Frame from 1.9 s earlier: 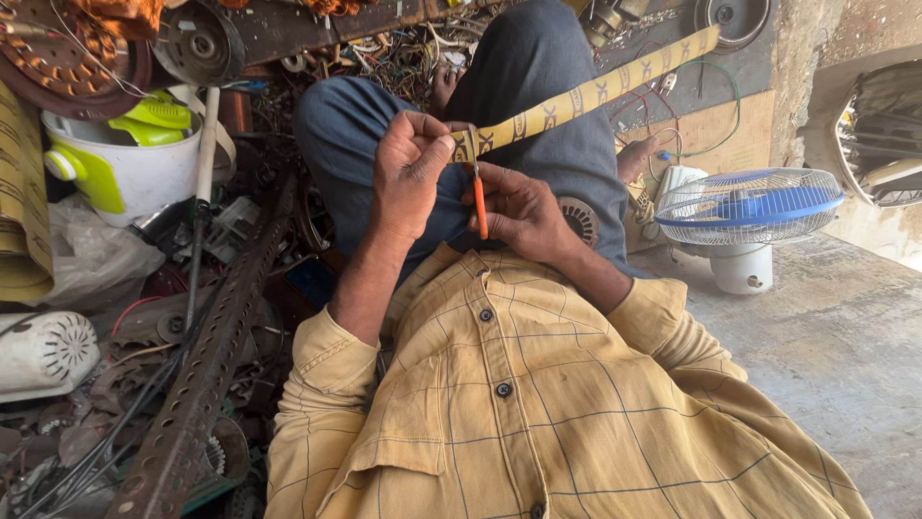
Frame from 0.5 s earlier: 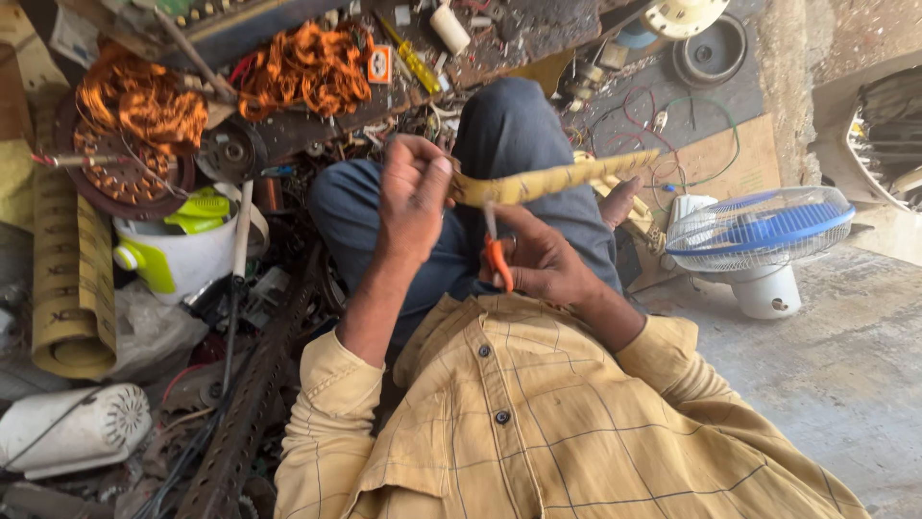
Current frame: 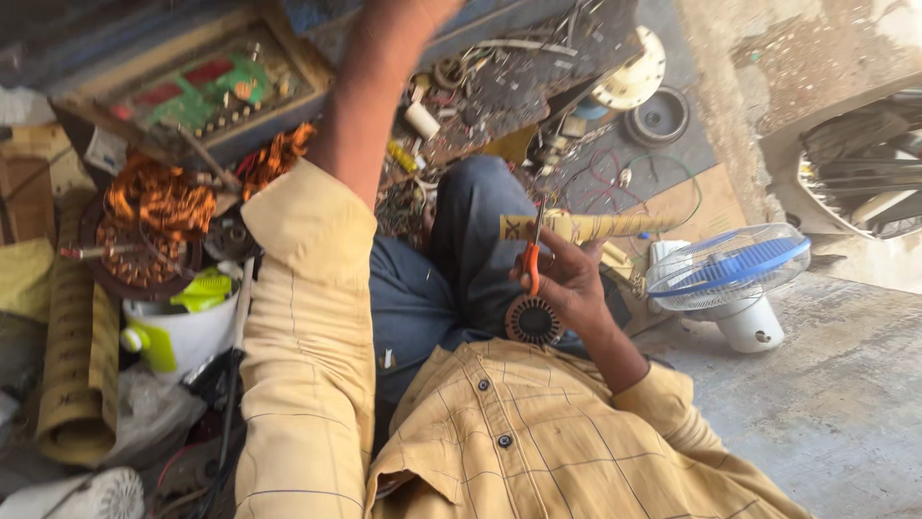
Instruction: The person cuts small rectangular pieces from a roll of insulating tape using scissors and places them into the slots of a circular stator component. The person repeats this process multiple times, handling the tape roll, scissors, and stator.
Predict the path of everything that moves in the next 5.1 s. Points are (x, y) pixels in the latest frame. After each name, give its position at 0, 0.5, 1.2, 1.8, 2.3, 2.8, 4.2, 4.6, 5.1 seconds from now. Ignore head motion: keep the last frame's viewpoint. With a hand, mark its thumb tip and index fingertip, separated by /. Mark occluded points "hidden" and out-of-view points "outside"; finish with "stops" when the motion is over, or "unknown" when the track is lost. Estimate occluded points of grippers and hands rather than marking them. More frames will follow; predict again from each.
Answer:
orange-handled scissors: (533, 257) (546, 243) (486, 258) (481, 254) (477, 258) (454, 282) (451, 287) (457, 301) (522, 239)
yellow printed insulating tape strip: (588, 228) (583, 215) (509, 223) (513, 218) (506, 221) (502, 204) (528, 233) (524, 231) (551, 201)
right hand: (527, 282)/(535, 226) (531, 275)/(539, 219) (484, 290)/(480, 234) (481, 286)/(476, 231) (475, 293)/(468, 241) (460, 308)/(442, 269) (453, 311)/(442, 270) (468, 325)/(446, 286) (513, 272)/(517, 212)

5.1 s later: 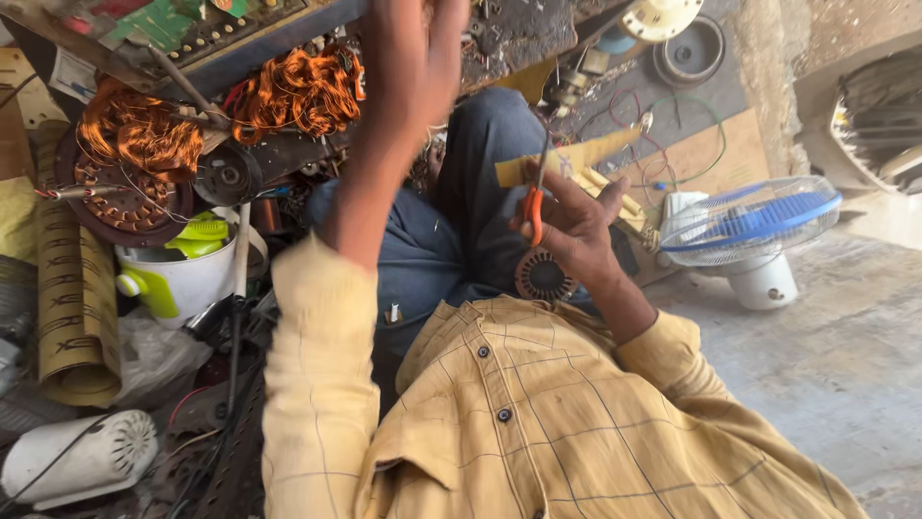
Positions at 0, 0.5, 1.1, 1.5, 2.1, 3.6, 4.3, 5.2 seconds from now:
orange-handled scissors: (536, 199) (539, 207) (495, 207) (492, 200) (466, 260) (467, 248) (538, 207) (500, 217)
yellow printed insulating tape strip: (571, 156) (578, 164) (528, 166) (532, 159) (517, 155) (547, 195) (613, 161) (548, 167)
left hand: (440, 5)/outside (430, 27)/(431, 9) (466, 184)/(460, 172) (463, 179)/(459, 167) (424, 182)/(421, 178) (443, 195)/(439, 192) outside (454, 200)/(450, 186)
right hand: (526, 234)/(531, 168) (531, 239)/(536, 173) (489, 240)/(492, 177) (484, 236)/(488, 170) (476, 286)/(454, 248) (466, 271)/(453, 230) (526, 234)/(537, 177) (492, 252)/(493, 188)

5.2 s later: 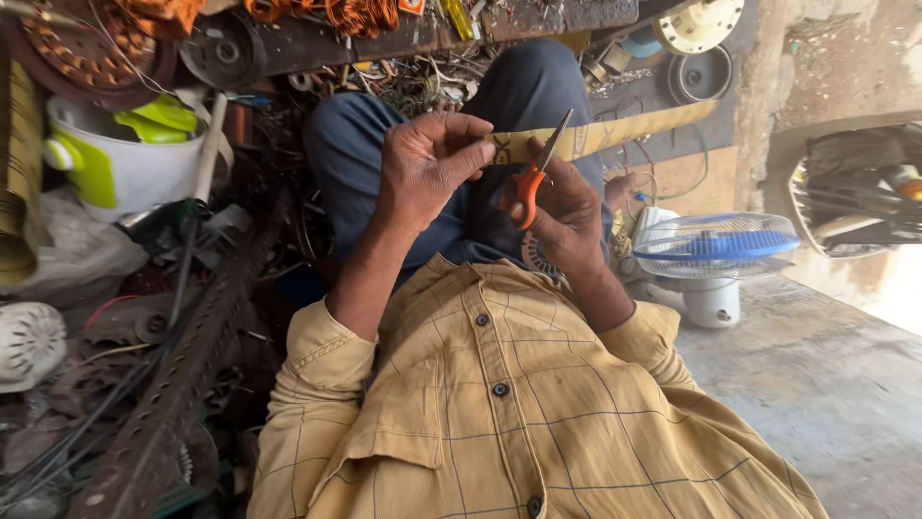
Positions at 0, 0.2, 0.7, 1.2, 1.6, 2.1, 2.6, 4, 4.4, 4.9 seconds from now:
orange-handled scissors: (534, 176) (532, 168) (528, 170) (506, 200) (489, 207) (485, 205) (489, 211) (581, 198) (549, 169) (521, 171)
yellow printed insulating tape strip: (602, 134) (594, 127) (588, 134) (563, 134) (557, 134) (558, 126) (583, 128) (686, 183) (619, 151) (585, 153)
left hand: (487, 145)/(487, 127) (488, 142)/(486, 127) (488, 140)/(486, 129) (459, 144)/(456, 137) (457, 148)/(454, 140) (458, 145)/(456, 138) (470, 160)/(465, 151) outside (497, 157)/(495, 137) (488, 150)/(481, 144)
right hand: (516, 212)/(535, 142) (510, 208)/(533, 140) (506, 207)/(526, 142) (501, 233)/(494, 178) (492, 238)/(477, 192) (485, 237)/(473, 188) (486, 240)/(478, 188) (564, 221)/(586, 157) (527, 206)/(550, 132) (506, 207)/(519, 139)

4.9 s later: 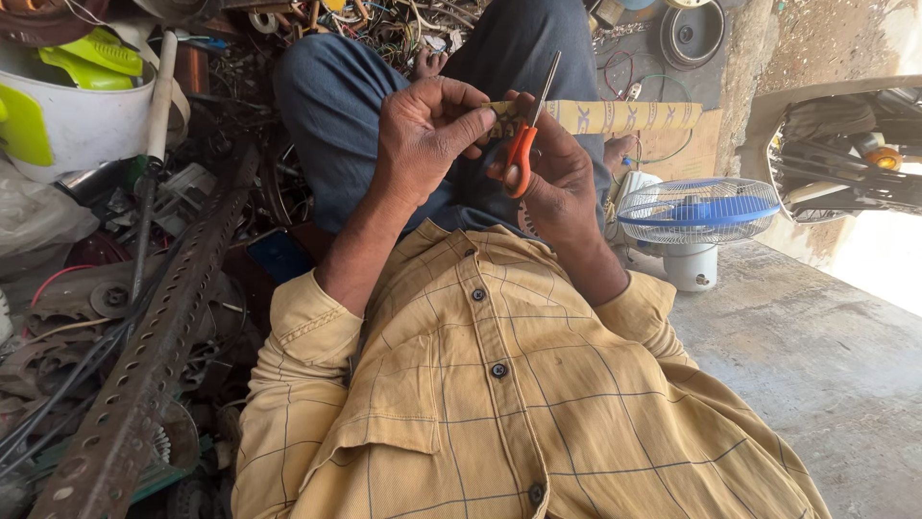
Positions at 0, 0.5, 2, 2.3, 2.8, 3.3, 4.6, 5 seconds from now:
orange-handled scissors: (526, 136) (510, 153) (477, 181) (474, 178) (563, 147) (595, 148) (532, 141) (530, 141)
yellow printed insulating tape strip: (596, 117) (574, 124) (588, 101) (577, 117) (645, 111) (662, 122) (626, 102) (629, 95)
left hand: (489, 111)/(482, 104) (462, 105)/(460, 104) (456, 128)/(453, 122) (458, 125)/(449, 120) (544, 39)/(537, 43) unknown
right hand: (509, 176)/(523, 99) (494, 189)/(505, 127) (476, 214)/(466, 159) (472, 214)/(463, 167) (540, 177)/(565, 113) (573, 180)/(599, 120) (508, 175)/(545, 104) (502, 173)/(538, 105)

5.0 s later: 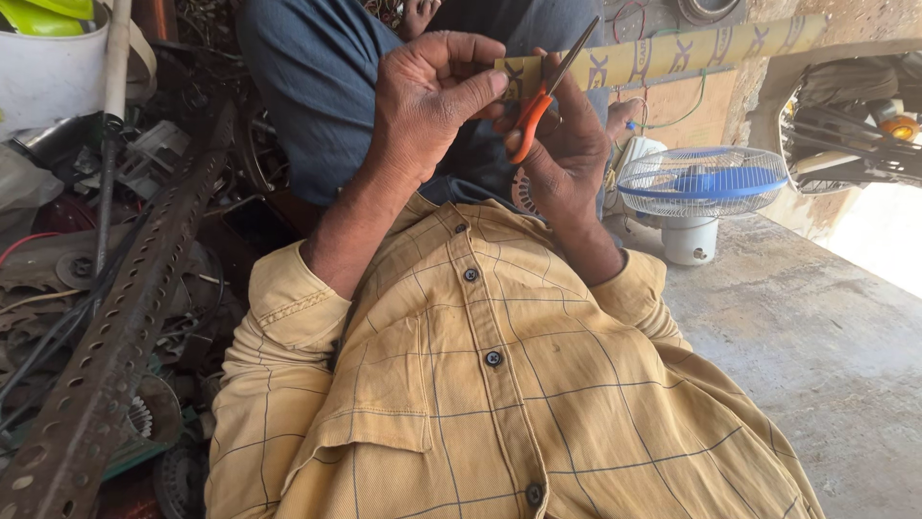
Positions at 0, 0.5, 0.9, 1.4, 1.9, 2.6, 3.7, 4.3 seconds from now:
orange-handled scissors: (542, 104) (535, 109) (481, 163) (480, 144) (479, 145) (474, 148) (566, 148) (593, 131)
yellow printed insulating tape strip: (657, 56) (648, 61) (577, 46) (573, 57) (557, 56) (581, 58) (684, 175) (709, 154)
left hand: (500, 76)/(497, 52) (498, 75)/(494, 60) (452, 56)/(447, 46) (460, 64)/(458, 54) (452, 69)/(450, 56) (454, 84)/(449, 70) outside outside
right hand: (509, 140)/(553, 63) (507, 146)/(544, 68) (492, 203)/(471, 142) (478, 184)/(472, 121) (476, 182)/(468, 121) (469, 180)/(464, 121) (549, 177)/(589, 110) (574, 163)/(605, 96)

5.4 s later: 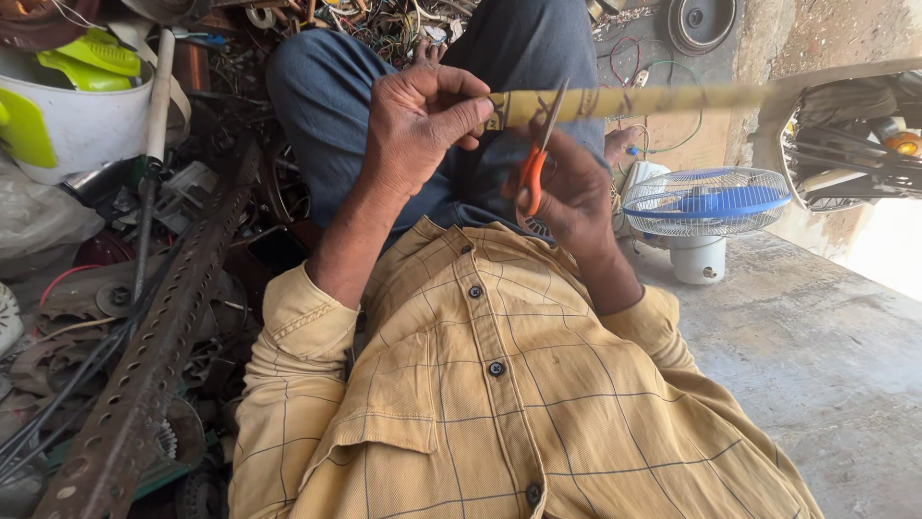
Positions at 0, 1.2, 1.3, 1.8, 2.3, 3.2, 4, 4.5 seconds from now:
orange-handled scissors: (537, 159) (485, 172) (486, 172) (485, 174) (485, 173) (594, 154) (556, 152) (558, 150)
yellow printed insulating tape strip: (622, 101) (572, 92) (575, 91) (575, 82) (585, 106) (739, 161) (682, 122) (689, 113)
left hand: (488, 103)/(485, 92) (468, 101)/(465, 94) (467, 101)/(464, 92) (469, 105)/(466, 99) (471, 117)/(464, 108) outside (520, 92)/(519, 62) (515, 99)/(512, 81)
right hand: (520, 200)/(531, 130) (485, 211)/(474, 154) (484, 211)/(474, 154) (484, 212)/(473, 153) (484, 207)/(475, 152) (566, 182)/(612, 120) (544, 185)/(567, 115) (537, 188)/(557, 110)

